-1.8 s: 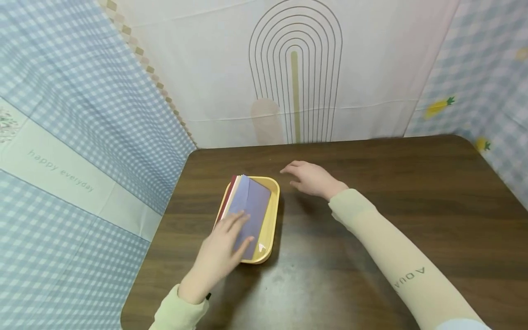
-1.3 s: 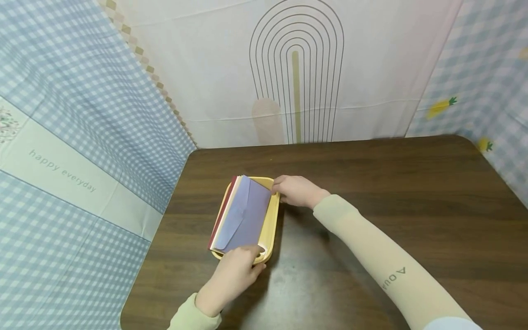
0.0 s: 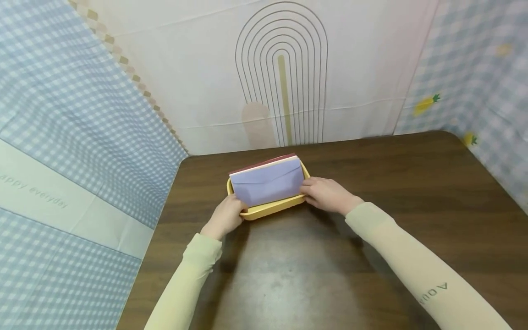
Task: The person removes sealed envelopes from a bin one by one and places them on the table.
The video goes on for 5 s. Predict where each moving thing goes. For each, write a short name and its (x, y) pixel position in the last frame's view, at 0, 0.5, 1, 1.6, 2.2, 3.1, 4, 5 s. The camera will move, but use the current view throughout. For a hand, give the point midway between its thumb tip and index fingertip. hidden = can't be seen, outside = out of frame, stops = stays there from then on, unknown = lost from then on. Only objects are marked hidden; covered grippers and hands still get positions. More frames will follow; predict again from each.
yellow plastic bin: (269, 192) (290, 187) (303, 199) (306, 203) stops
purple envelope: (268, 183) (290, 180) (302, 192) (306, 198) (306, 198) (306, 198) (306, 200) (306, 203)
left hand: (241, 217) (264, 213) (272, 225) (274, 230) (275, 230) (276, 196) (273, 188) (273, 193)
right hand: (305, 198) (327, 199) (337, 217) (340, 226) (341, 227) (341, 199) (340, 187) (344, 191)

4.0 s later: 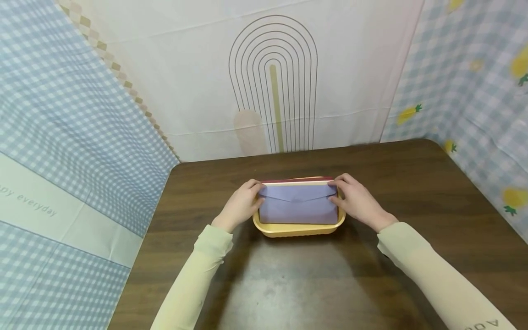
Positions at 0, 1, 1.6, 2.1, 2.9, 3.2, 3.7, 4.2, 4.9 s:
purple envelope: (298, 204) (298, 208) (298, 200) (299, 185) (236, 192) (205, 191) (198, 210) (194, 238) (201, 262)
left hand: (266, 193) (266, 198) (265, 189) (262, 174) (197, 174) (163, 172) (160, 188) (162, 213) (171, 241)
right hand: (331, 191) (335, 196) (336, 188) (340, 172) (278, 179) (249, 176) (240, 194) (232, 221) (235, 242)

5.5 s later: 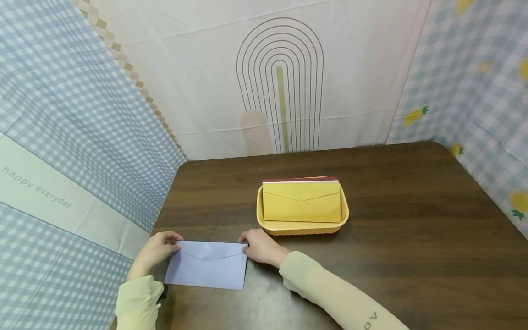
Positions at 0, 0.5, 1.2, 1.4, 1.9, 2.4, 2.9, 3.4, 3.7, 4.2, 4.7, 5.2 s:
left hand: (184, 244) (183, 246) (185, 246) (185, 246) (182, 237) (206, 214) (237, 200) (245, 196) (257, 189) (263, 184) (270, 184) (272, 188)
right hand: (243, 246) (243, 244) (246, 246) (246, 246) (238, 239) (251, 226) (309, 196) (318, 190) (323, 185) (331, 178) (330, 183) (330, 188)

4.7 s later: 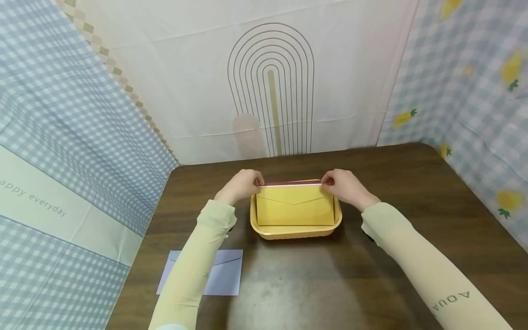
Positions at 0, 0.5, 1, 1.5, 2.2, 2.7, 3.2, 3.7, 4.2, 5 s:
yellow envelope: (295, 205) (295, 206) (295, 207) (295, 211) (295, 212) (295, 191) (296, 195) (300, 212) (305, 241) (305, 267)
left hand: (263, 188) (265, 192) (263, 193) (256, 206) (261, 206) (260, 186) (261, 189) (261, 204) (262, 233) (267, 257)
right hand: (323, 185) (323, 191) (324, 192) (326, 200) (326, 201) (327, 180) (330, 182) (336, 196) (340, 223) (337, 250)

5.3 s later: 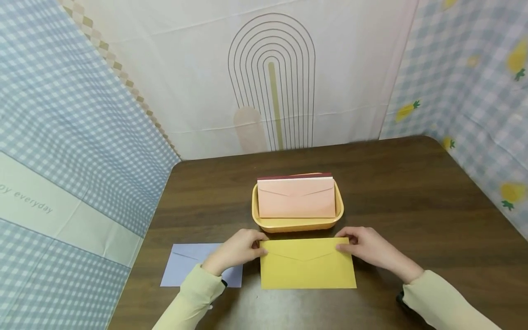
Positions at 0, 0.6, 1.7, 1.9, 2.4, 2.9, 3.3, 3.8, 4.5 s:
left hand: (270, 248) (271, 251) (270, 248) (269, 243) (264, 225) (268, 205) (267, 184) stops
right hand: (337, 244) (335, 248) (335, 243) (338, 237) (348, 216) (343, 198) (339, 176) (330, 179) (323, 182)

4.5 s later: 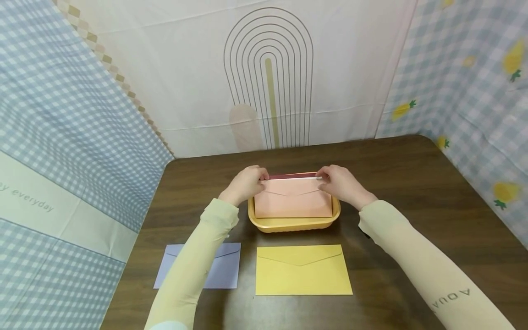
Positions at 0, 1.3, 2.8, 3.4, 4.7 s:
pink envelope: (293, 198) (294, 207) (294, 185) (360, 182) (419, 232)
left hand: (266, 183) (260, 205) (258, 183) (321, 178) (374, 220)
right hand: (320, 181) (326, 204) (328, 179) (399, 175) (454, 214)

